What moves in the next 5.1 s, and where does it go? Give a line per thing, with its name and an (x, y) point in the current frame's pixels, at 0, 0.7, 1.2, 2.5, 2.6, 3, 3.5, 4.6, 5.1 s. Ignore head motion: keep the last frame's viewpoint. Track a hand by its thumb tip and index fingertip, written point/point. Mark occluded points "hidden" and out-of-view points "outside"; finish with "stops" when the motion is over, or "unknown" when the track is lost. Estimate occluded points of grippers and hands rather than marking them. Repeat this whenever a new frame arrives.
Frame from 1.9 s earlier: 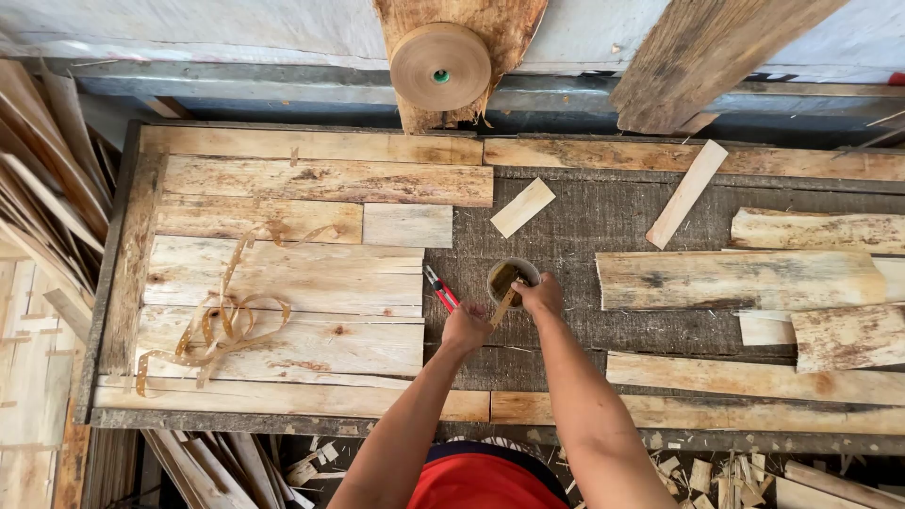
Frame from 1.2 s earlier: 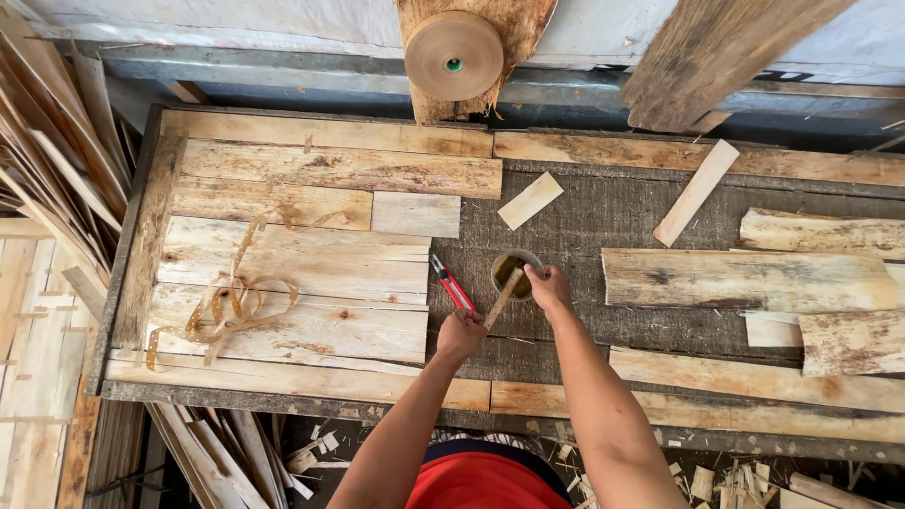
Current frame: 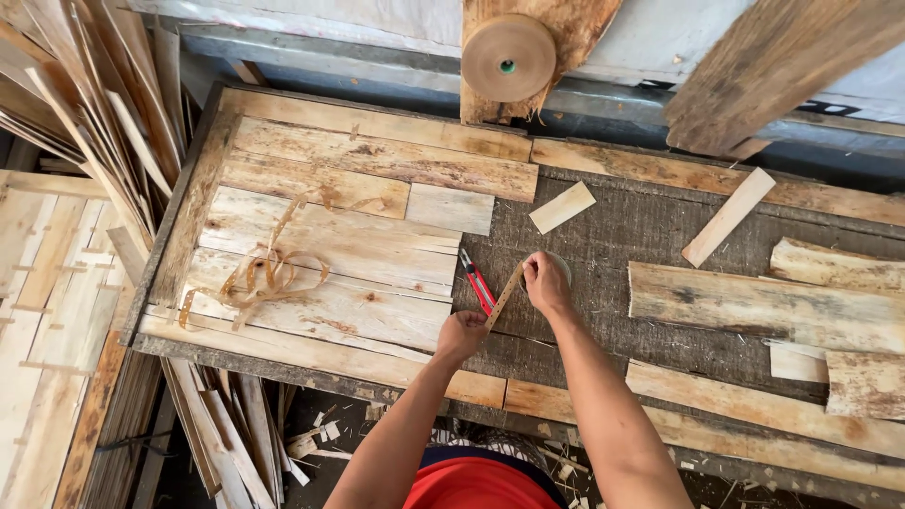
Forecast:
short strip of brown paper tape: (503, 297) (384, 257) (366, 246) (397, 209) stops
left hand: (487, 328)/(483, 324) (378, 295)/(374, 283) (366, 276)/(362, 269) (396, 243)/(387, 241) stops
right hand: (525, 262)/(531, 262) (390, 224)/(395, 222) (356, 219)/(356, 220) (402, 173)/(408, 175) (401, 173)/(407, 174) (400, 171)/(405, 174) (410, 175)/(418, 174) (402, 176)/(417, 176) (402, 181)/(417, 175)

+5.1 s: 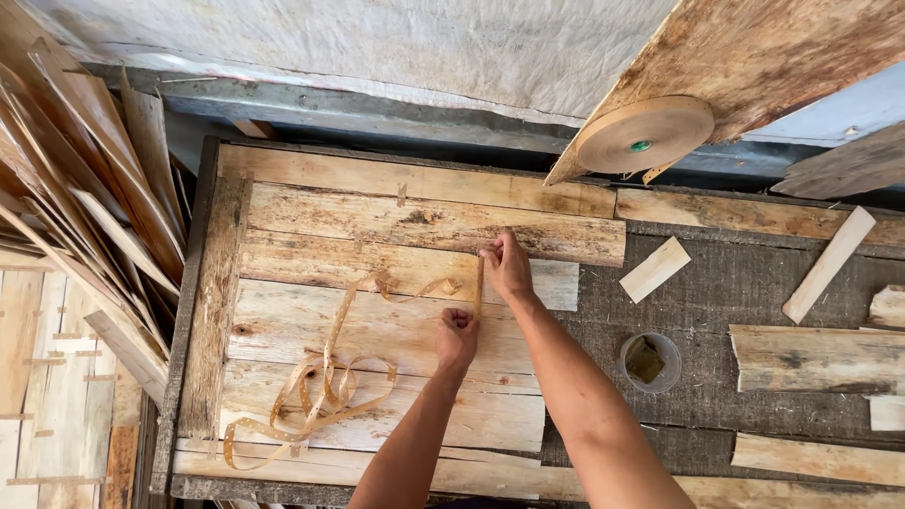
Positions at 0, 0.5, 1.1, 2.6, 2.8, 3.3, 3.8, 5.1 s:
left hand: (478, 318)/(465, 317) (478, 318)/(466, 317) (476, 322)/(468, 320) (465, 323)/(464, 290) stops
right hand: (481, 251)/(498, 244) (479, 254)/(496, 247) (477, 255)/(495, 248) (482, 255)/(495, 249) (488, 256)/(496, 251) (490, 261)/(502, 265) (491, 271)/(512, 256) (516, 272)/(549, 254)

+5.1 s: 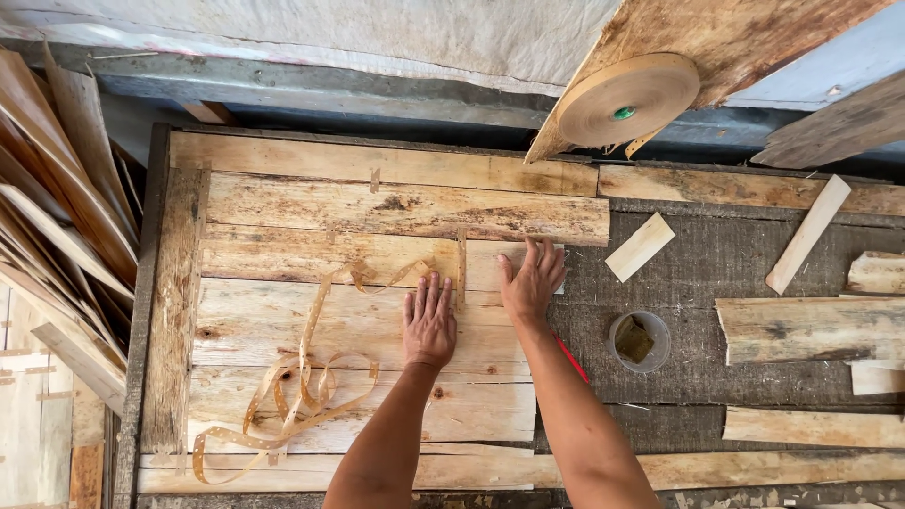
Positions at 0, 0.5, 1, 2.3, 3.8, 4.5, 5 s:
right hand: (498, 258)/(531, 238) (498, 261)/(531, 240) (501, 262)/(529, 240) (489, 256)/(496, 260) (459, 253)/(500, 238) (456, 271)/(498, 244) (455, 281)/(494, 244)

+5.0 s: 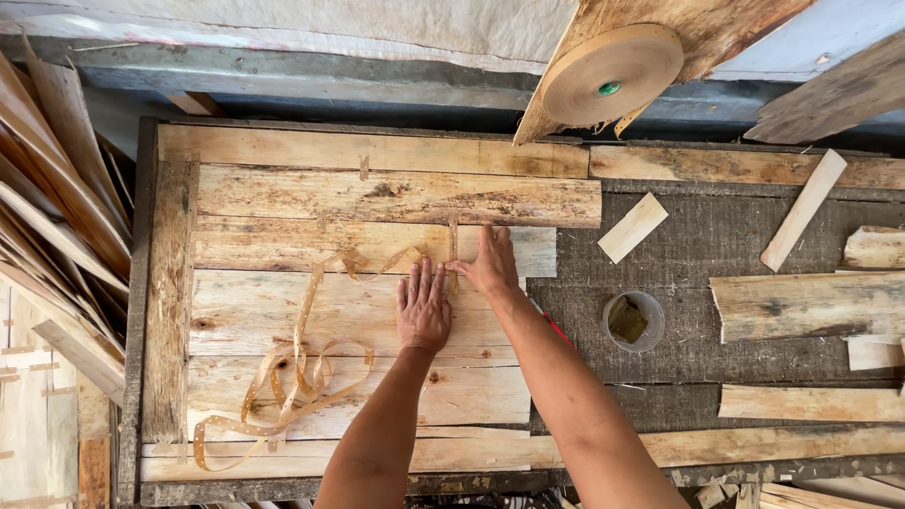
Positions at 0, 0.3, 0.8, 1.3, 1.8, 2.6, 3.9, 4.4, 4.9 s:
left hand: (443, 298)/(439, 263) (444, 299)/(439, 263) (446, 299)/(441, 262) (445, 296)/(439, 260) (445, 298)/(440, 262) (445, 299)/(440, 262) (448, 294)/(443, 261) (448, 295)/(443, 262) (446, 297)/(439, 287)
right hand: (445, 268)/(484, 230) (447, 278)/(479, 239) (453, 284)/(481, 241) (450, 250)/(488, 232) (451, 235)/(488, 241) (450, 217)/(485, 239) (455, 279)/(478, 246) (454, 275)/(474, 272) (449, 278)/(474, 266)

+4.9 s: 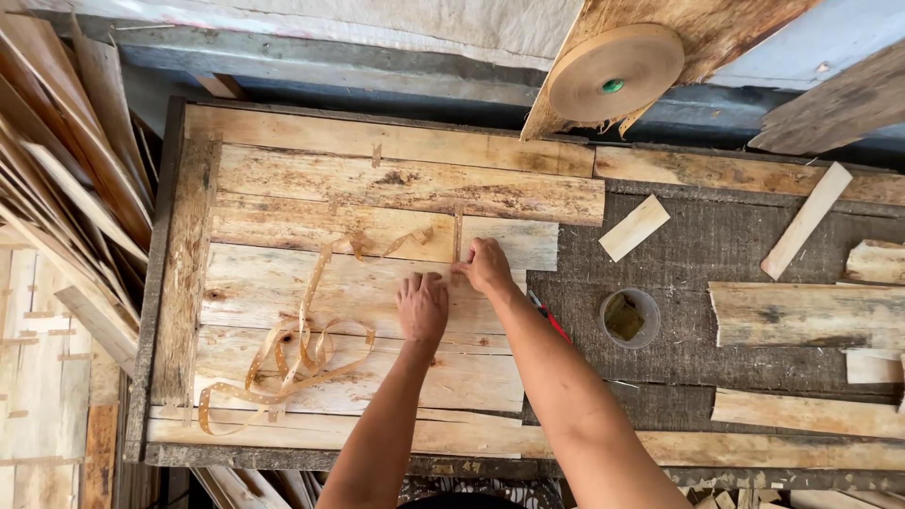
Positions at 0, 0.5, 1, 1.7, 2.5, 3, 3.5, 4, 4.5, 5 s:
small scrap of brown paper tape: hidden hidden hidden (472, 300) (485, 331) (543, 353) (608, 322) (601, 323) (594, 324) (477, 357)
left hand: (443, 287)/(437, 277) (458, 279)/(450, 284) (456, 276)/(449, 286) (476, 305)/(472, 306) (483, 340)/(484, 339) (541, 357)/(538, 355) (597, 364)/(588, 350) (570, 384)/(565, 377) (445, 381)/(440, 363) (417, 374)/(402, 338)
right hand: (449, 270)/(474, 259) (451, 265)/(470, 259) (448, 267)/(470, 259) (449, 271)/(471, 261) (488, 331)/(491, 324) (551, 354)/(554, 351) (618, 320)/(616, 320) (606, 313)/(608, 310) (591, 322)/(599, 321) (476, 356)/(485, 353)

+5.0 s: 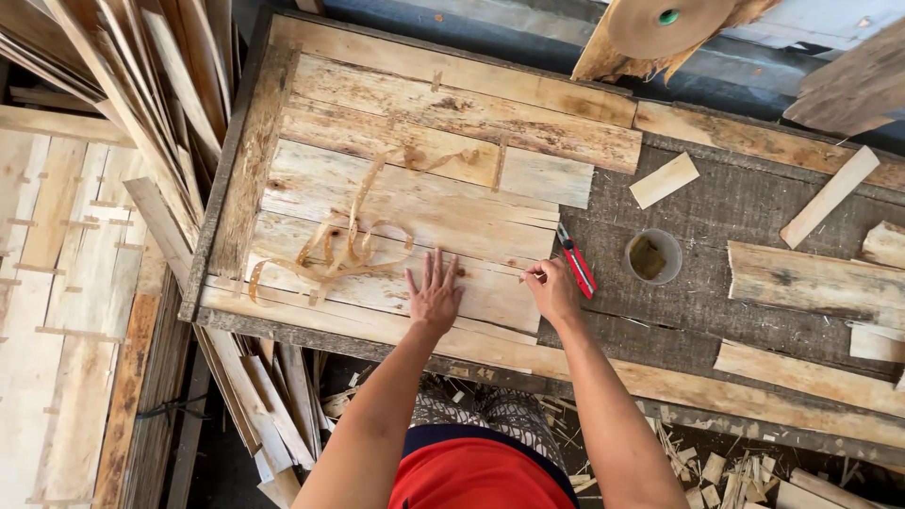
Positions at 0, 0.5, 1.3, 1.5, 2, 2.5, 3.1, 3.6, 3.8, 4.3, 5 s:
small scrap of brown paper tape: (522, 276) (506, 285) (492, 283) (490, 284) (492, 286) (489, 292) (512, 289) (518, 292) (516, 302) (517, 282) hidden
left hand: (463, 287)/(454, 253) (466, 289)/(454, 253) (472, 269)/(468, 234) (474, 272)/(469, 234) (459, 272)/(398, 230) (475, 282)/(483, 253) (474, 282)/(485, 254) (486, 275)/(483, 268) (487, 277)/(483, 268) (488, 277)/(477, 249) (490, 273)/(479, 248)
right hand: (522, 275)/(530, 274) (506, 282)/(513, 282) (490, 280)/(499, 278) (489, 282)/(498, 279) (492, 284)/(501, 281) (489, 290)/(495, 288) (513, 286)/(520, 284) (520, 289)/(529, 288) (517, 302)/(524, 300) (517, 283)/(522, 278) (513, 271)/(516, 267)

